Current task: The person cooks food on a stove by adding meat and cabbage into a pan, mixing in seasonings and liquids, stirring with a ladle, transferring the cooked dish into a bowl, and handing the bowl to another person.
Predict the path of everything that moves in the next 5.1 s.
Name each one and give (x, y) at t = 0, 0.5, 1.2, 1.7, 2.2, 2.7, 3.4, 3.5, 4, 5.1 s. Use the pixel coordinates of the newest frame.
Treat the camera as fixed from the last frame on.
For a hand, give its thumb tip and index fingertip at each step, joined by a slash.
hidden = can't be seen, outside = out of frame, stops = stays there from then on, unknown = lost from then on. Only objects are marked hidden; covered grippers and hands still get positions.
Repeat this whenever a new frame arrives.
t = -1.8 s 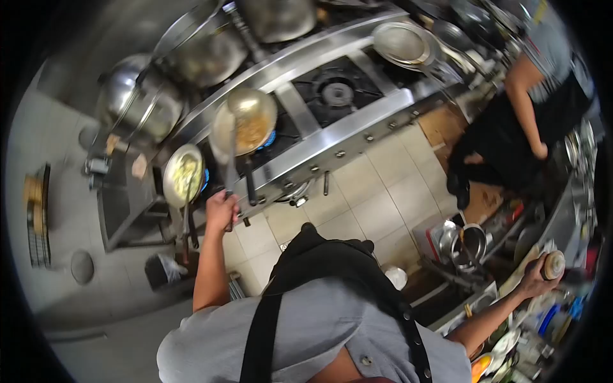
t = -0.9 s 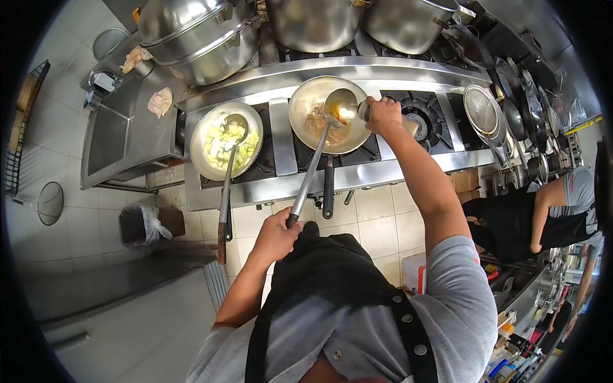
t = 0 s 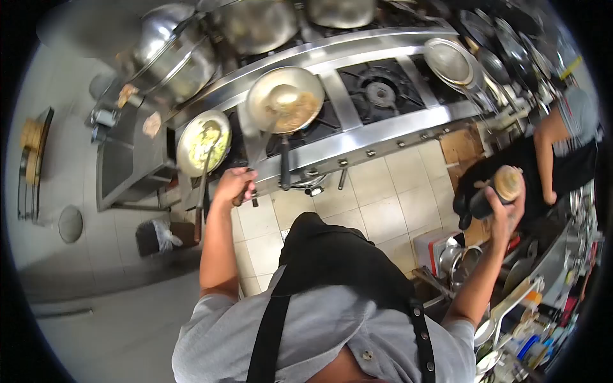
long-handled steel ladle: (264, 140) (294, 143) (299, 137) (278, 136) (305, 124) (290, 152) (285, 136) (290, 141) (295, 134) (293, 147)
squeeze bottle of dark sauce with tan cap: (496, 192) (536, 330) (519, 319) hidden hidden hidden hidden hidden hidden hidden
left hand: (255, 174)/(252, 179) (283, 161)/(286, 165) (314, 168)/(316, 168) (282, 196)/(287, 191) (291, 182)/(293, 182) (286, 184)/(290, 183) (284, 185)/(288, 184) (283, 186)/(288, 184) (279, 186)/(283, 184) (277, 187)/(281, 182)
right hand: (492, 190)/(515, 169) (545, 326)/(549, 334) (517, 310)/(516, 319) (288, 151)/(287, 161) (326, 170)/(331, 163) (329, 209)/(329, 189) (305, 183)/(307, 179) (312, 194)/(316, 184) (308, 178)/(312, 178) (337, 199)/(335, 182)

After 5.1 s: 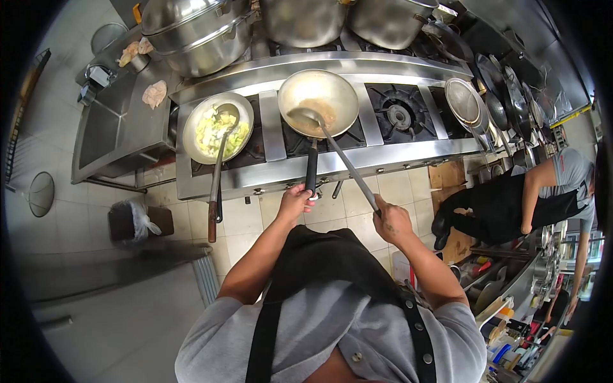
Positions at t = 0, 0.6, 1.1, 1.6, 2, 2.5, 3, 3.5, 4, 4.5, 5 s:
long-handled steel ladle: (341, 155) (340, 142) (353, 153) (441, 225) (439, 292) (445, 313) (443, 318) (467, 292) (466, 293) (441, 319) (443, 318)
black-handled frying pan with meat: (318, 105) (317, 104) (331, 108) stops
left hand: (310, 192)/(312, 187) (313, 193)/(314, 191) (301, 196)/(288, 181) (437, 251)/(440, 244) (473, 343)/(475, 344) (461, 339)/(464, 343) (461, 338)/(464, 339) stops
right hand: (378, 213)/(377, 197) (357, 194)/(359, 183) (358, 207)/(358, 198) (417, 274)/(415, 273) (418, 315)/(417, 311) (423, 332)/(423, 327) stops

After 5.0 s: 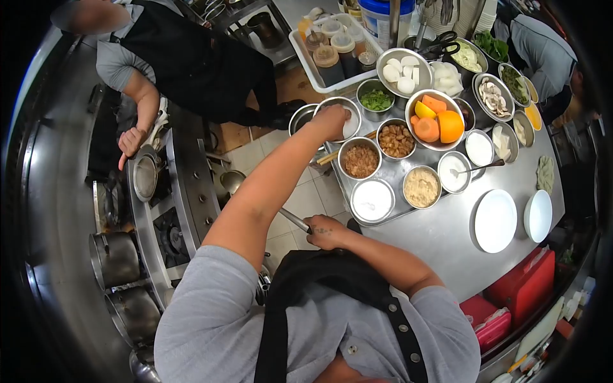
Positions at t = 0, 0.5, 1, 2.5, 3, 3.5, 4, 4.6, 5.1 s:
long-handled steel ladle: (285, 214) (278, 211) (287, 220) (254, 210) (226, 244) (176, 301) (179, 310) (169, 302) (173, 308)
steel cup of white liquid: (338, 120) (338, 120) (338, 120) (337, 120) (214, 176) (140, 308) (161, 331) stops
left hand: (338, 133)/(346, 122) (337, 128)/(343, 114) (341, 131)/(347, 118) (319, 124)/(318, 123) (204, 190)/(201, 191) (142, 318)/(143, 320) (163, 337)/(163, 341) (166, 334)/(167, 336) (166, 336)/(168, 338)
right hand: (311, 238)/(311, 231) (312, 241)/(313, 236) (312, 243)/(313, 236) (308, 243)/(307, 237) (273, 257)/(269, 254) (195, 301)/(195, 298) (192, 308)/(191, 305) (184, 299)/(179, 293) (185, 305)/(185, 301)

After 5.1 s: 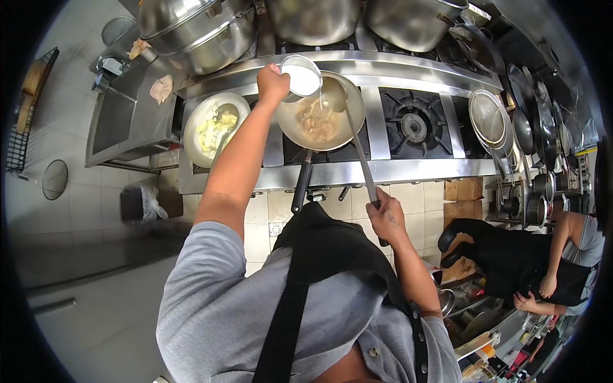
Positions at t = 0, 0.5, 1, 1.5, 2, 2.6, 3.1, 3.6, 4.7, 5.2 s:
steel cup of white liquid: (300, 78) (298, 78) (299, 78) (299, 77) (298, 79) (297, 78) (315, 62) (307, 64) (307, 58) (330, 62)
left hand: (283, 74)/(277, 75) (282, 75)/(276, 73) (282, 74)/(276, 73) (280, 74)/(275, 72) (280, 75)/(274, 75) (279, 73)/(273, 73) (296, 58)/(286, 55) (289, 60)/(277, 58) (287, 53)/(279, 51) (310, 52)/(302, 48)
right hand: (371, 205)/(373, 200) (372, 203)/(374, 196) (369, 202)/(370, 195) (370, 206)/(370, 199) (372, 204)/(371, 196) (367, 205)/(366, 197) (369, 209)/(372, 196) (366, 206)/(369, 200) (364, 214)/(370, 196) (367, 217)/(372, 196)

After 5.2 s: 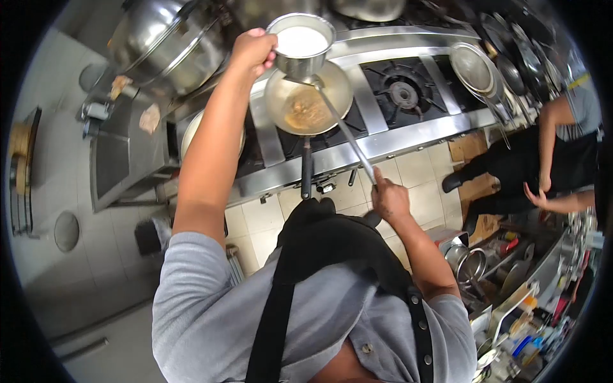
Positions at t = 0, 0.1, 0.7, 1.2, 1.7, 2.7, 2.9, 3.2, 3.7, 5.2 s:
long-handled steel ladle: (345, 130) (348, 134) (439, 224) (464, 249) (445, 236) (338, 130) (332, 136) (346, 141) (348, 140) hidden
steel cup of white liquid: (300, 45) (312, 41) (519, 242) (496, 329) (486, 329) hidden hidden hidden hidden (486, 330)
left hand: (279, 41)/(270, 39) (287, 38)/(286, 36) (518, 221)/(521, 203) (496, 318)/(498, 315) (486, 323)/(486, 321) (306, 176)/(295, 184) (313, 180)/(309, 185) (322, 180)/(320, 188) (325, 192)/(324, 196) (406, 197)/(399, 202)
right hand: (377, 189)/(377, 167) (378, 191)/(379, 170) (429, 270)/(428, 269) (446, 294)/(446, 282) (439, 266)/(438, 262) (365, 176)/(365, 169) (382, 190)/(378, 173) (397, 195)/(394, 175) (395, 198)/(392, 182) (534, 325)/(533, 325)

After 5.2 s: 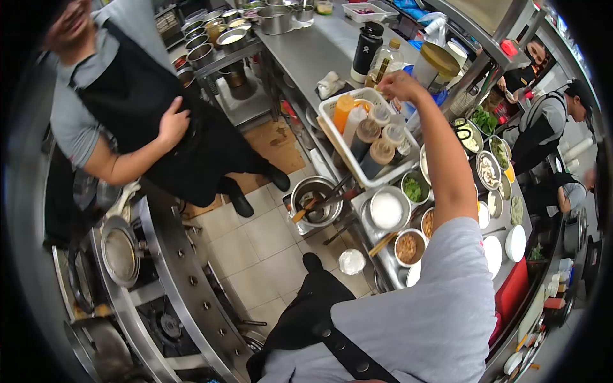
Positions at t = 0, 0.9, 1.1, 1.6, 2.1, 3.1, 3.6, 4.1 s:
small yellow wrapped cube: hidden hidden hidden (360, 103) (340, 72) hidden hidden hidden
left hand: (244, 349)/(252, 348) (238, 282)/(240, 284) (240, 268)/(239, 269) (241, 281)/(240, 280) (253, 243)/(250, 237) (221, 336)/(221, 330) (282, 381)/(279, 378) outside
right hand: (382, 90)/(381, 90) (363, 107)/(364, 102) (363, 105)/(363, 102) (364, 102)/(365, 101) (348, 69)/(341, 68) (369, 80)/(377, 81) (201, 368)/(200, 358) outside

